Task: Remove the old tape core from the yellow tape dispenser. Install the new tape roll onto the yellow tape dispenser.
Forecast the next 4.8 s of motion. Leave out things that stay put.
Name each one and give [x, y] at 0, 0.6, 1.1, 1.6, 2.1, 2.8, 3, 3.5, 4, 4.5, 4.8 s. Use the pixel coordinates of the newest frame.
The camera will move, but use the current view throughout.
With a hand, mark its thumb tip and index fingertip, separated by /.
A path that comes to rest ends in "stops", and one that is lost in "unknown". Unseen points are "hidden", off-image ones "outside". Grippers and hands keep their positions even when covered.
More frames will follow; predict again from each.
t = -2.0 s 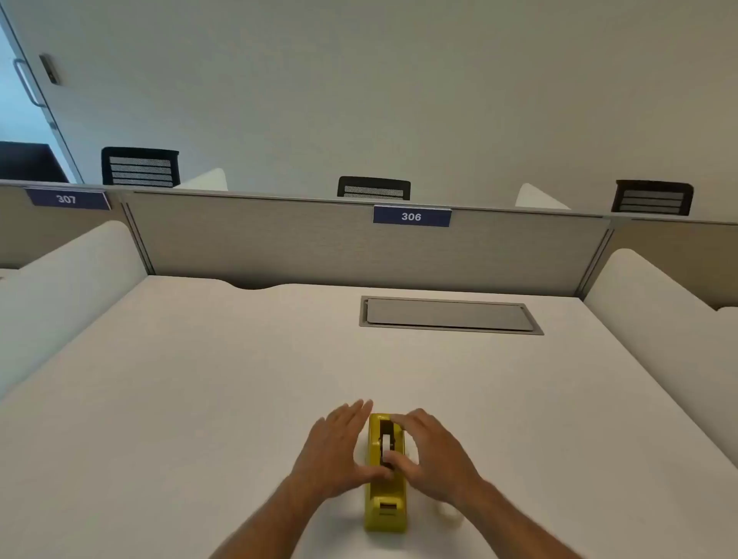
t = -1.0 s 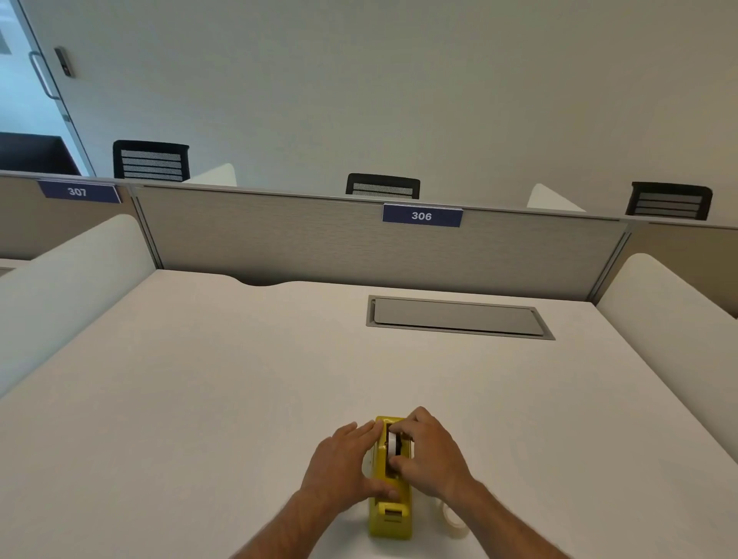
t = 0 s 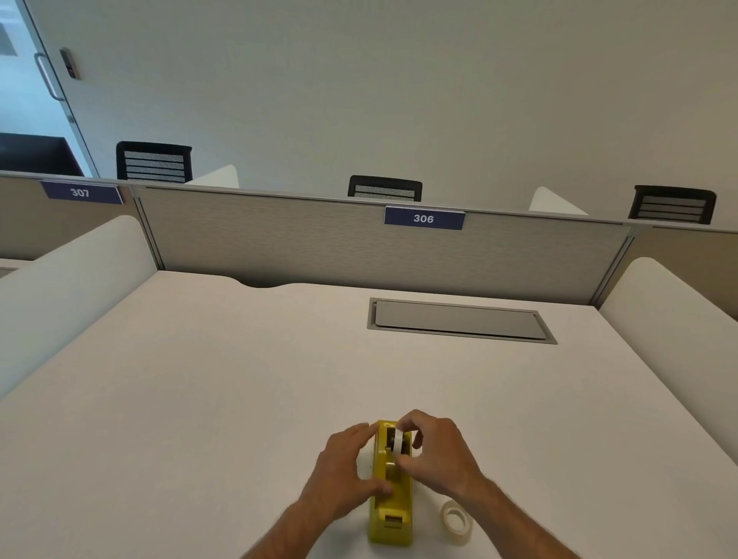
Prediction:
white empty tape core: [398, 441] [390, 447] [392, 459] [398, 451] [448, 462] [450, 475] [450, 475] [450, 475] hidden hidden hidden
black dispenser spindle: [404, 443] [394, 448] [393, 459] [386, 448] [390, 452] [390, 453] [391, 456] [392, 455] [404, 459] stops
new clear tape roll: [457, 522] [457, 522] [457, 522] [457, 522] [457, 522] [457, 522] [457, 522] [453, 519] [428, 462] [421, 461] [418, 458]
left hand: [395, 485]/[378, 422] [383, 448]/[397, 440] [387, 450]/[400, 445] [382, 450]/[390, 441] [385, 453]/[386, 435] [390, 458]/[388, 439] [392, 460]/[390, 440] [393, 461]/[391, 442] [407, 465]/[405, 447] [404, 466]/[404, 443] [403, 464]/[405, 440]
right hand: [389, 458]/[393, 431] [383, 469]/[390, 439] [391, 462]/[388, 443] [396, 447]/[396, 437] [451, 463]/[452, 464] [446, 450]/[449, 441] [428, 474]/[436, 462] [431, 526]/[435, 495] [421, 483]/[423, 449] [414, 486]/[415, 443] [413, 488]/[414, 441]

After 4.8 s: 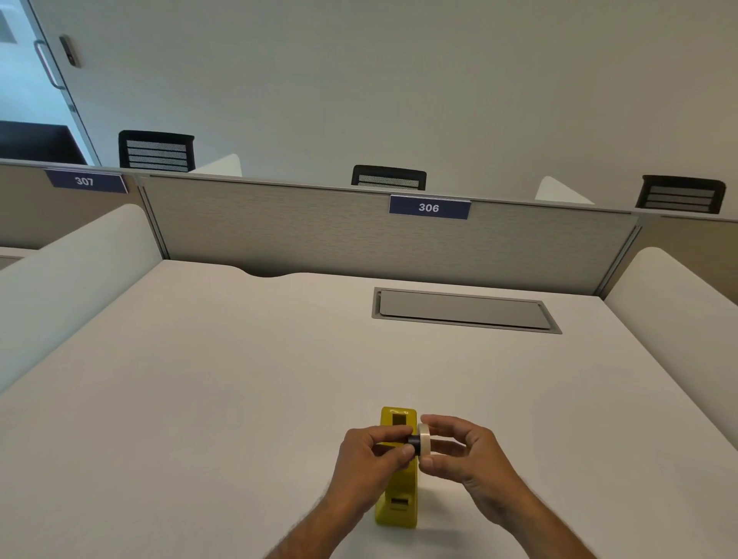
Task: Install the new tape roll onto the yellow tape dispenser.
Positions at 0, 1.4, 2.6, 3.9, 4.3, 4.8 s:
black dispenser spindle: [415, 444] [403, 446] [402, 439] [396, 442] stops
new clear tape roll: [424, 443] [407, 446] [397, 439] stops
left hand: [410, 448]/[411, 425] [397, 452]/[410, 429] [393, 456]/[384, 422] [401, 449]/[398, 420] stops
right hand: [419, 471]/[420, 426] [402, 476]/[405, 434] [394, 456]/[393, 417] [395, 442]/[392, 436] stops

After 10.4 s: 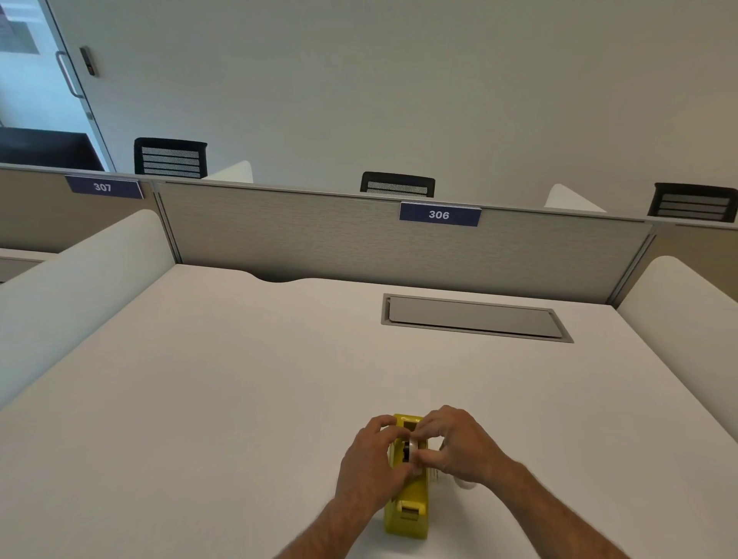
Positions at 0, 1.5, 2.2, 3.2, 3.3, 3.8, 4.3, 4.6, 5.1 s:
left hand: [424, 464]/[412, 431] [422, 467]/[412, 432] [423, 469]/[412, 433] [412, 495]/[401, 419] stops
right hand: [411, 451]/[405, 439] [414, 454]/[417, 457] [412, 451]/[407, 444] [412, 451]/[415, 448] [411, 453]/[415, 451] [409, 479]/[413, 475] [406, 506]/[410, 501] [403, 509]/[404, 501] [410, 549]/[417, 536]

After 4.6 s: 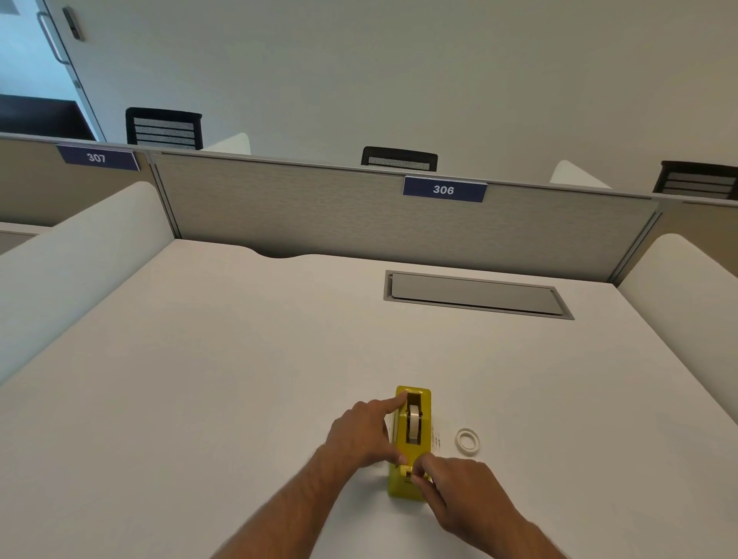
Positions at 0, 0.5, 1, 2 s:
right hand: [408, 473]/[409, 466] [414, 511]/[420, 499] [423, 503]/[418, 488] [412, 469]/[406, 460]

